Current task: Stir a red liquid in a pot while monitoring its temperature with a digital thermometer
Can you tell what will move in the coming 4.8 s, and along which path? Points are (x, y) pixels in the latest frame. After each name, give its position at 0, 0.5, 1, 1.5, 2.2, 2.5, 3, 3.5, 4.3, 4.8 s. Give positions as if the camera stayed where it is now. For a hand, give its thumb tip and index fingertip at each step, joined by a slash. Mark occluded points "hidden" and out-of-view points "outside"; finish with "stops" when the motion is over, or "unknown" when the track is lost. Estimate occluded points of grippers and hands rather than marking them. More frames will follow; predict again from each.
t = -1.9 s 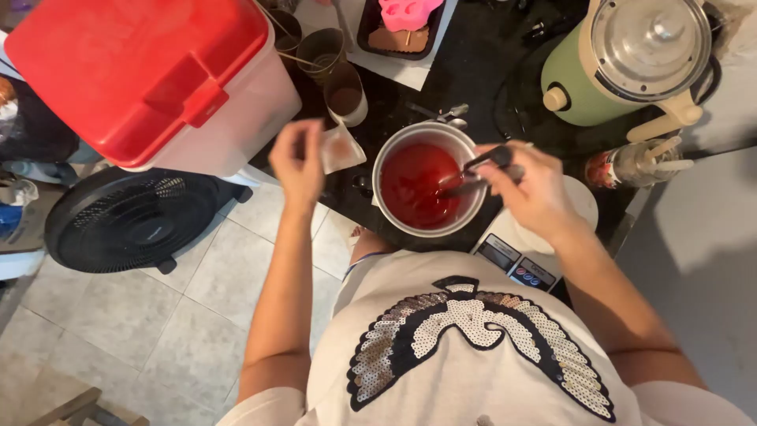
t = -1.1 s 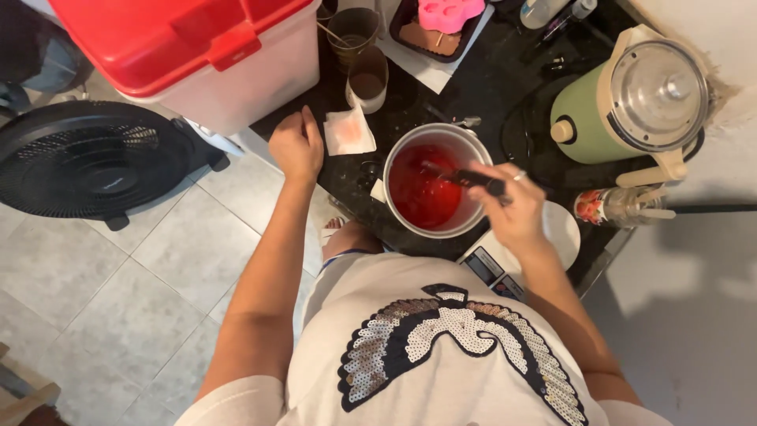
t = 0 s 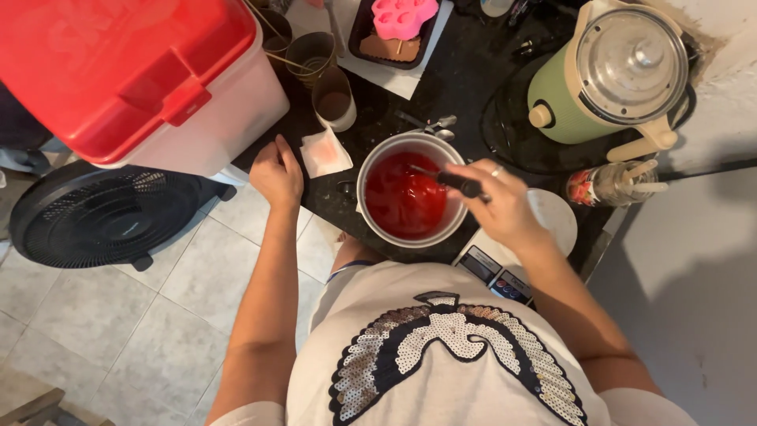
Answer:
black digital probe thermometer: (447, 179) (458, 177) (444, 198) (435, 232) (435, 233) (459, 186) (443, 210) (443, 232) (447, 209) (445, 229)
right hand: (450, 194)/(450, 173) (465, 192)/(463, 170) (451, 209)/(449, 189) (437, 243)/(433, 220) (441, 246)/(437, 224) (465, 200)/(467, 177) (447, 220)/(444, 200) (448, 245)/(444, 224) (452, 220)/(449, 200) (453, 242)/(449, 221)

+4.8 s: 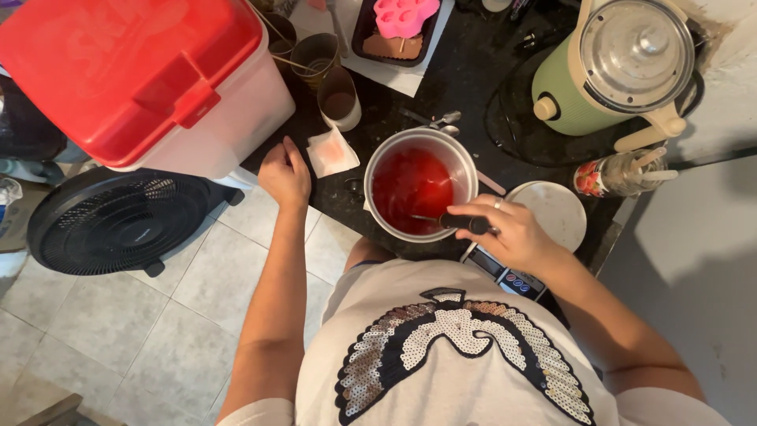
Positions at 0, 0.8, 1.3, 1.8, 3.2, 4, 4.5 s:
black digital probe thermometer: (451, 221) (464, 199) (445, 225) (439, 218) (480, 172) (461, 202) (461, 172)
right hand: (459, 234)/(455, 213) (469, 211)/(462, 189) (449, 238)/(444, 218) (445, 230)/(438, 209) (500, 183)/(485, 161) (471, 216)/(461, 197) (467, 187)/(468, 165)

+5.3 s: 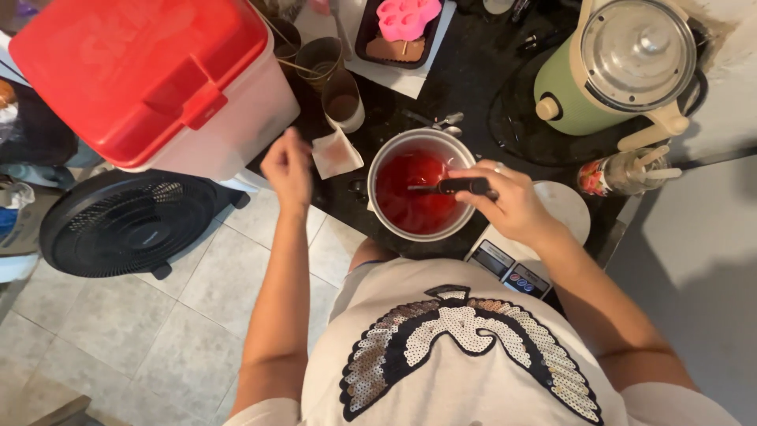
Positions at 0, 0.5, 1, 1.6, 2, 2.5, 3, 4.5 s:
black digital probe thermometer: (450, 186) (434, 155) (408, 140) (409, 142) (410, 143) (410, 141) (409, 141) (401, 142)
metal stirring spoon: hidden (426, 189) (467, 152) (468, 157) (471, 189) (470, 172) (465, 155) (467, 167)
left hand: (292, 131)/(311, 150) (448, 152)/(455, 128) (401, 103)/(429, 93) (400, 103)/(427, 93) (400, 100)/(431, 92) (399, 98)/(430, 91) (398, 99)/(429, 91) (392, 103)/(417, 99)
right hand: (453, 192)/(450, 173) (437, 171)/(442, 167) (482, 145)/(473, 146) (492, 143)/(478, 150) (490, 161)/(479, 176) (490, 154)/(476, 166) (488, 144)/(474, 151) (485, 144)/(470, 157)

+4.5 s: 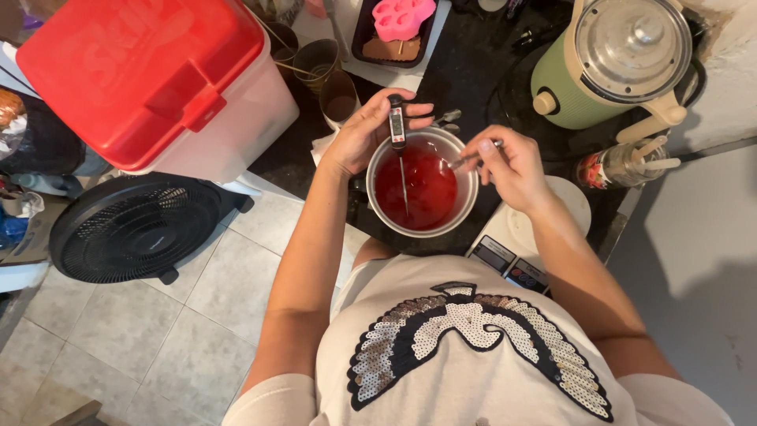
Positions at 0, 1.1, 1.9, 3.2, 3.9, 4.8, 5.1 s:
metal stirring spoon: (462, 161) (452, 144) (452, 147) (454, 144) (452, 143) (469, 172) (456, 153)
right hand: (480, 138)/(466, 151) (470, 127)/(456, 136) (472, 127)/(458, 138) (474, 127)/(463, 134) (469, 126)/(457, 133) (485, 145)/(474, 159) (469, 132)/(457, 141)

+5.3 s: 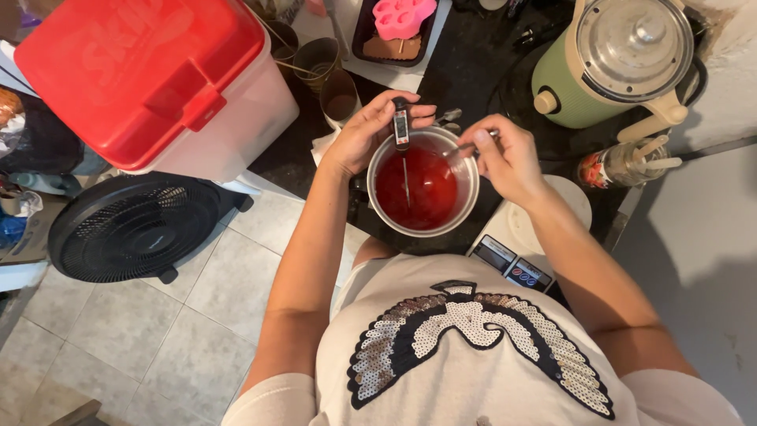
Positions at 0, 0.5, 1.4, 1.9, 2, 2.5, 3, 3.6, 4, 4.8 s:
metal stirring spoon: (459, 150) (450, 146) (464, 168) (450, 145) (461, 156) (448, 142) (465, 155) (471, 167) (463, 152) (453, 185)
right hand: (478, 130)/(465, 138) (467, 128)/(457, 136) (478, 141)/(469, 154) (468, 126)/(455, 135) (478, 135)/(465, 143) (470, 119)/(458, 130) (480, 127)/(467, 140) (485, 138)/(476, 153) (482, 129)/(468, 141) (467, 149)/(463, 159)

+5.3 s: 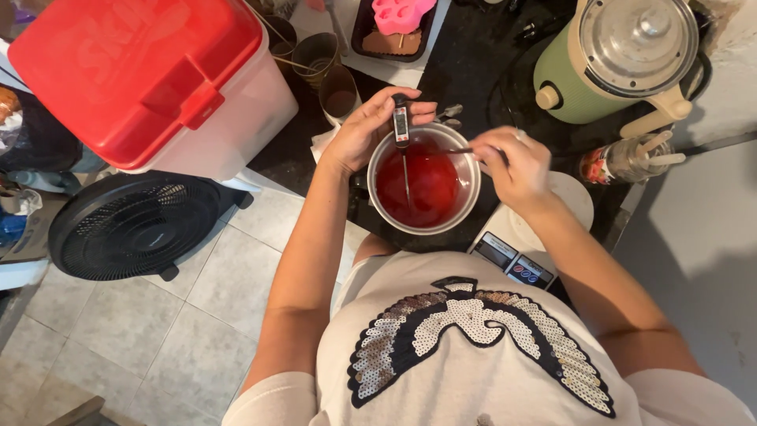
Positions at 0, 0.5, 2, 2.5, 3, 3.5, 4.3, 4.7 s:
metal stirring spoon: (460, 151) (450, 201) (464, 167) (464, 180) (454, 211) (436, 177) (456, 214) (462, 165)
right hand: (475, 144)/(470, 146) (475, 200)/(474, 200) (482, 173)/(481, 172) (484, 186)/(484, 185) (472, 209)/(472, 210) (463, 162)/(454, 171) (468, 218)/(464, 219) (479, 173)/(476, 173)

